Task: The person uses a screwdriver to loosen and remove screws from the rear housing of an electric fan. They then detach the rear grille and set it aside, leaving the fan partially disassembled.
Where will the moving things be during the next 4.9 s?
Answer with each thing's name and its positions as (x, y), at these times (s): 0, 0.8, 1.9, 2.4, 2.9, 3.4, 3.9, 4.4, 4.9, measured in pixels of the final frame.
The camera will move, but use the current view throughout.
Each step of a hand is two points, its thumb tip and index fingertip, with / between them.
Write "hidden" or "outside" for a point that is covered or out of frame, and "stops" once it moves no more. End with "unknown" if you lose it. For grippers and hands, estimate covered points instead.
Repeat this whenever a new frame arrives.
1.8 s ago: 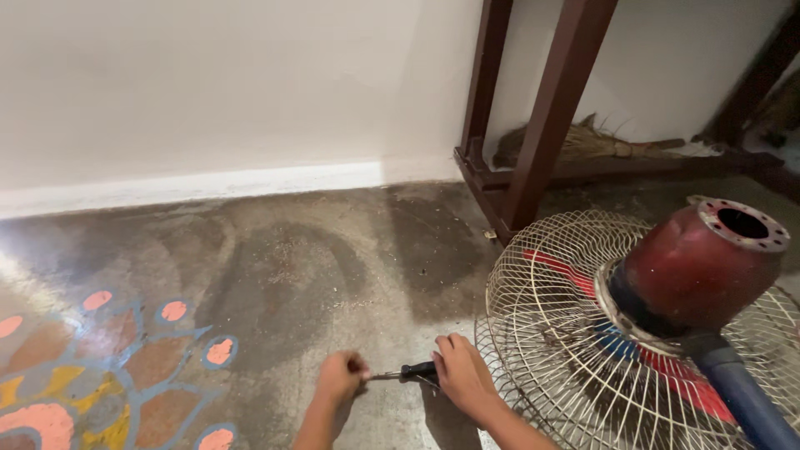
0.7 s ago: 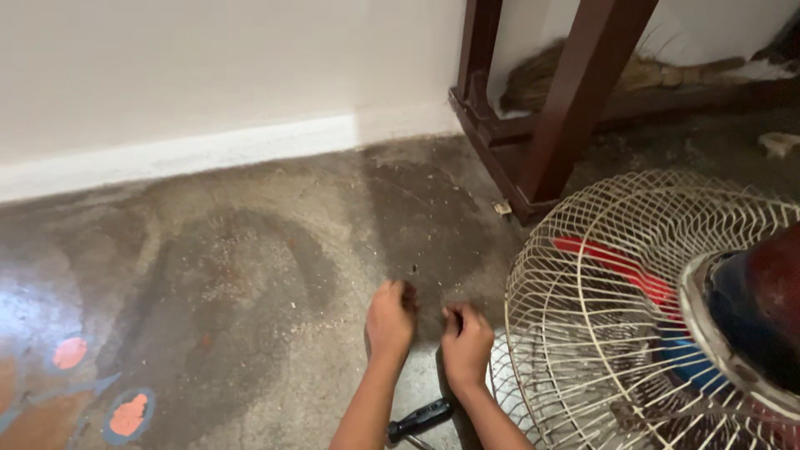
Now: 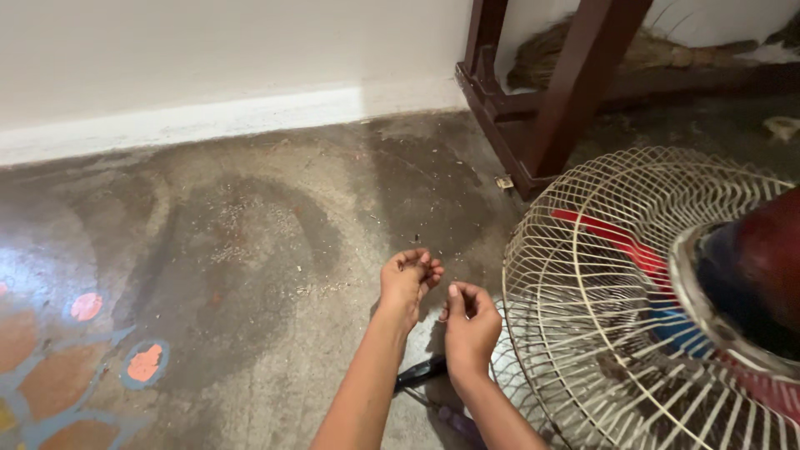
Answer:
small dark screw: hidden (476, 335) (444, 342) (436, 332) (414, 300) (409, 304) (410, 310) (418, 319) (426, 328)
left hand: (427, 257)/(427, 254) (436, 252)/(525, 268) (396, 284)/(474, 257) (354, 305)/(433, 260) (334, 281)/(413, 238) (332, 287)/(406, 243) (330, 287)/(397, 247) (367, 290)/(434, 249) (427, 290)/(465, 268)
right hand: (453, 289)/(450, 291) (532, 300)/(528, 284) (567, 276)/(547, 277) (540, 285)/(522, 285) (490, 321)/(478, 302) (448, 344)/(447, 322) (425, 355)/(432, 346) (564, 332)/(550, 324) (512, 311)/(505, 311)

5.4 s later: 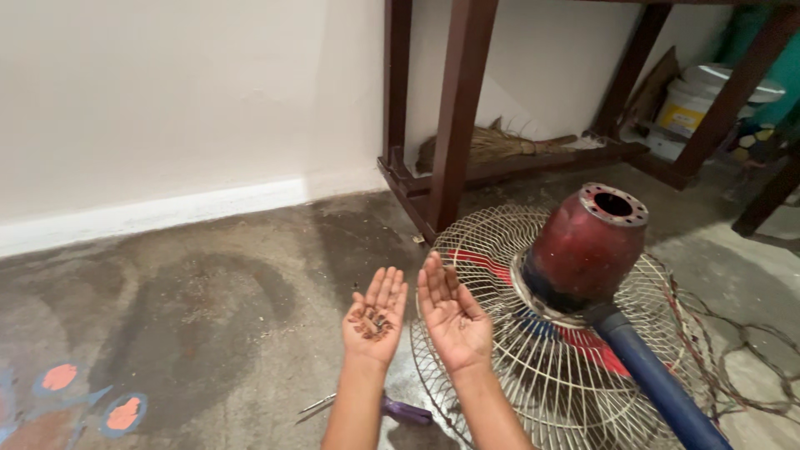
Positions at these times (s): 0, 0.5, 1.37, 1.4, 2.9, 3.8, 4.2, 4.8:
pedestal fan with red motor housing, wire grille and blue pole: (565, 288) (565, 288) (565, 288) (565, 288) (565, 288) (575, 287) (577, 284) (590, 299)
small silver nut: (460, 331) (470, 323) (430, 315) (430, 316) hidden hidden hidden hidden
small dark screw: (379, 323) (370, 319) (310, 327) (310, 327) hidden hidden hidden hidden
left hand: (357, 288)/(384, 268) (346, 289)/(373, 268) (276, 306)/(308, 274) (276, 308)/(307, 275) (397, 280)/(405, 280) (474, 285)/(442, 261) (465, 292)/(437, 262) (503, 345)/(460, 313)
right hand: (465, 283)/(454, 263) (504, 287)/(451, 250) (475, 279)/(407, 262) (475, 280)/(407, 264) (403, 279)/(400, 267) (664, 361)/(674, 359) (661, 352)/(678, 349) (721, 357)/(735, 351)

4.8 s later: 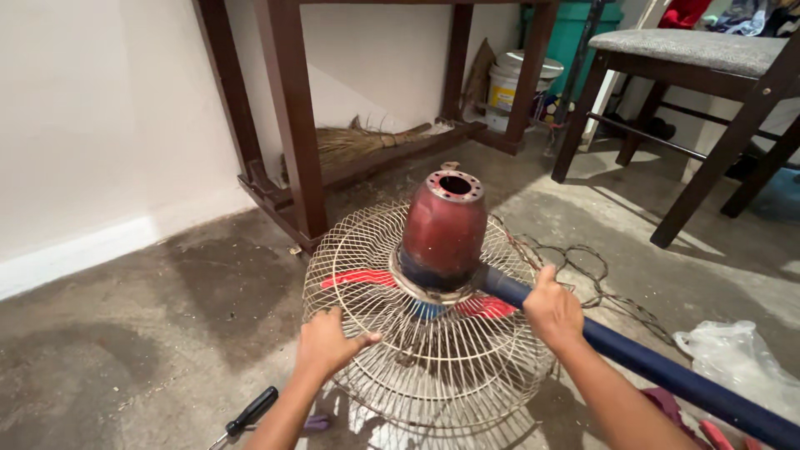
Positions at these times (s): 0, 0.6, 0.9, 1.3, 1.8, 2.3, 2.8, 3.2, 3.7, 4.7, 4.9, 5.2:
left hand: (380, 338)/(338, 322) (391, 367)/(351, 351) (395, 330)/(375, 305) (382, 344)/(360, 276) (381, 343)/(360, 276) (389, 340)/(362, 276) (415, 297)/(385, 277) (406, 299)/(381, 268) (410, 300)/(400, 287) (362, 275)/(345, 256) (384, 285)/(376, 252) (405, 287)/(396, 265)
right hand: (542, 289)/(550, 281) (435, 300)/(436, 295) (424, 291)/(432, 290) (433, 286)/(434, 282) (430, 285)/(433, 281) (433, 284)/(436, 280) (456, 286)/(458, 283) (456, 289)/(456, 286) (457, 290)/(458, 287) (437, 300)/(439, 296) (440, 293)/(442, 291) (441, 293)/(443, 292)

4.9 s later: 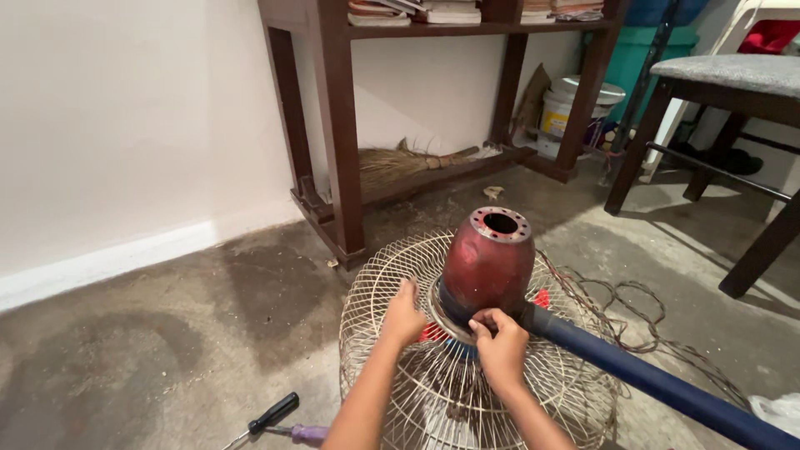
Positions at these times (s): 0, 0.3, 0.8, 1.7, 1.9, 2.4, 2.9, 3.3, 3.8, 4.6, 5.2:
left hand: (419, 306)/(414, 271) (440, 310)/(433, 286) (447, 328)/(434, 289) (399, 308)/(373, 286) stops
right hand: (474, 321)/(476, 318) (475, 321)/(478, 319) (472, 325)/(475, 321) (466, 324)/(468, 322) (463, 322)/(465, 319) (462, 312)/(477, 308) (466, 311)/(485, 311) (466, 311)/(484, 313) (468, 311)/(487, 313) (467, 311)/(469, 307) (471, 299)/(475, 299)

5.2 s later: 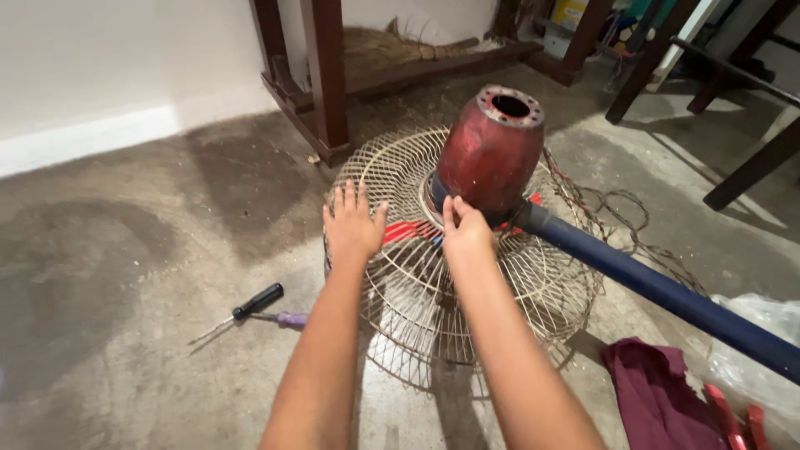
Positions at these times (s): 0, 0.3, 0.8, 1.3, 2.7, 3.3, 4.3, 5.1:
black-handled screwdriver: (244, 310) (244, 310) (244, 310) (244, 310) (348, 213) (414, 213) (420, 226) (419, 221)
left hand: (384, 204)/(360, 182) (383, 213)/(360, 189) (421, 208)/(419, 203) (326, 218)/(331, 203) (338, 192)/(343, 183) (423, 220)/(418, 235) (417, 241)/(406, 229) (404, 225)/(409, 219)
right hand: (460, 195)/(464, 195) (455, 195)/(460, 195) (452, 201)/(460, 200) (342, 232)/(346, 227) (359, 235)/(372, 228) (467, 237)/(470, 231) (485, 236)/(492, 223) (483, 237)/(489, 226)

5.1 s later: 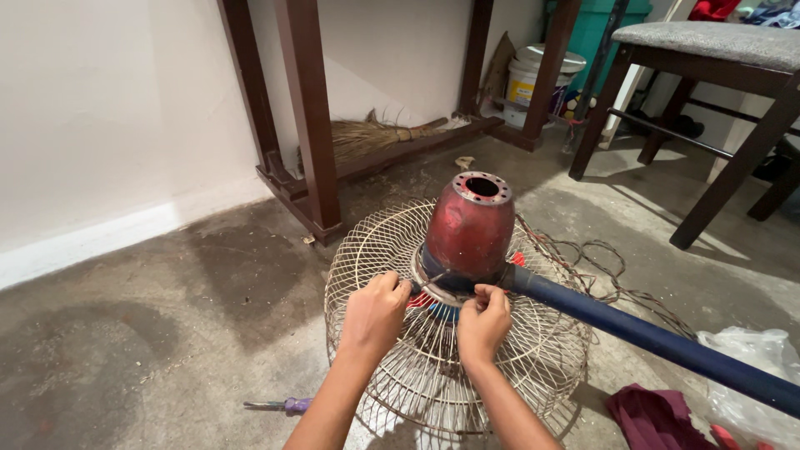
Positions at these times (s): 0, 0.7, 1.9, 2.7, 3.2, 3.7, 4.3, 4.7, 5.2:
black-handled screwdriver: (414, 291) (352, 286) (395, 317) (443, 302) (492, 334) (499, 333) (576, 351) (571, 333) (605, 324)
left hand: (400, 296)/(404, 290) (359, 291)/(345, 288) (396, 326)/(387, 322) (437, 271)/(434, 288) (437, 297)/(424, 279) (432, 299)/(411, 278) stops
right hand: (474, 300)/(479, 288) (590, 303)/(621, 369) (591, 249)/(615, 262) (446, 305)/(445, 298) (483, 346)/(494, 324) (492, 341)/(497, 315) (531, 340)/(556, 354) (552, 340)/(555, 335) (588, 338)/(597, 327)

